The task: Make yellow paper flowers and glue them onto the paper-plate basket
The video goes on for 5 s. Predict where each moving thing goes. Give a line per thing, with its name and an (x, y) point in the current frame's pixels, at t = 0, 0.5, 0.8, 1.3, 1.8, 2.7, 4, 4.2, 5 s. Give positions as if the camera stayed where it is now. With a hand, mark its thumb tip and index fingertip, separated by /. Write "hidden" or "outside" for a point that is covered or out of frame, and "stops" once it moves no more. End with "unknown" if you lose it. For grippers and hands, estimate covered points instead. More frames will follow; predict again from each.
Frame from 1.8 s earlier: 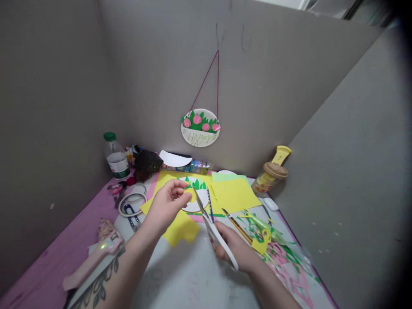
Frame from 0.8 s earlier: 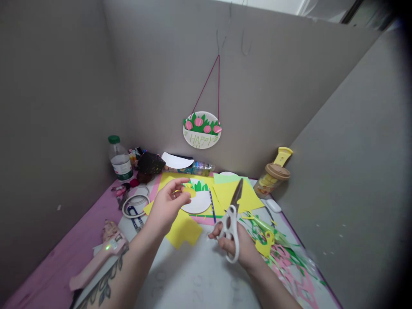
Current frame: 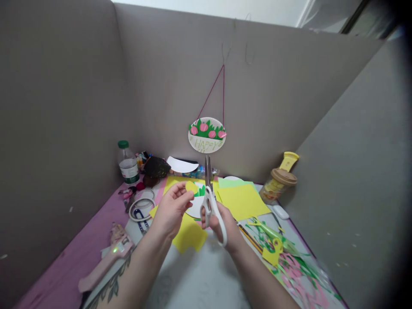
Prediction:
white-handled scissors: (210, 201) (199, 211) stops
small round yellow paper piece: (191, 188) (182, 186) stops
left hand: (196, 191)/(189, 188) (188, 187)/(182, 185) stops
right hand: (208, 218)/(202, 213) (191, 229)/(194, 223) (189, 232)/(195, 226) (189, 235)/(195, 228) stops

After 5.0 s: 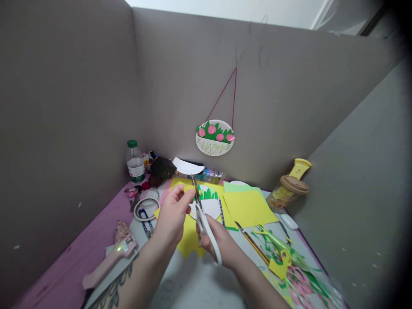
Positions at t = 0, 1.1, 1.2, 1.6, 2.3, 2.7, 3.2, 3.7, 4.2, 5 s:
right hand: (194, 239)/(200, 234) (200, 241)/(206, 235) stops

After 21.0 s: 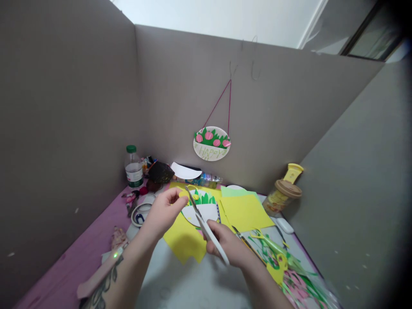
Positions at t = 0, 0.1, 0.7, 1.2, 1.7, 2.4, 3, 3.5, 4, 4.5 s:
white-handled scissors: (204, 222) (204, 222) (204, 223) (207, 218) (205, 226) (187, 259) (193, 258) stops
small round yellow paper piece: (183, 196) (183, 196) (183, 196) (181, 195) (177, 188) (203, 200) (214, 209) (223, 212) (220, 244) hidden
left hand: (188, 198)/(184, 204) (188, 198)/(183, 204) (189, 197)/(181, 204) (186, 196)/(182, 198) (181, 189)/(175, 185) (200, 197)/(200, 201) (216, 211)/(207, 202) (199, 213)/(198, 213) (179, 227)/(179, 224) (175, 221)/(176, 217)
right hand: (207, 249)/(210, 241) (207, 249)/(211, 240) (208, 249)/(210, 241) (210, 241)/(213, 236) (204, 240)/(209, 236) (199, 275)/(195, 251) (220, 212)/(219, 210) (226, 210)/(227, 213) (223, 242)/(223, 246) (210, 265)/(204, 254)

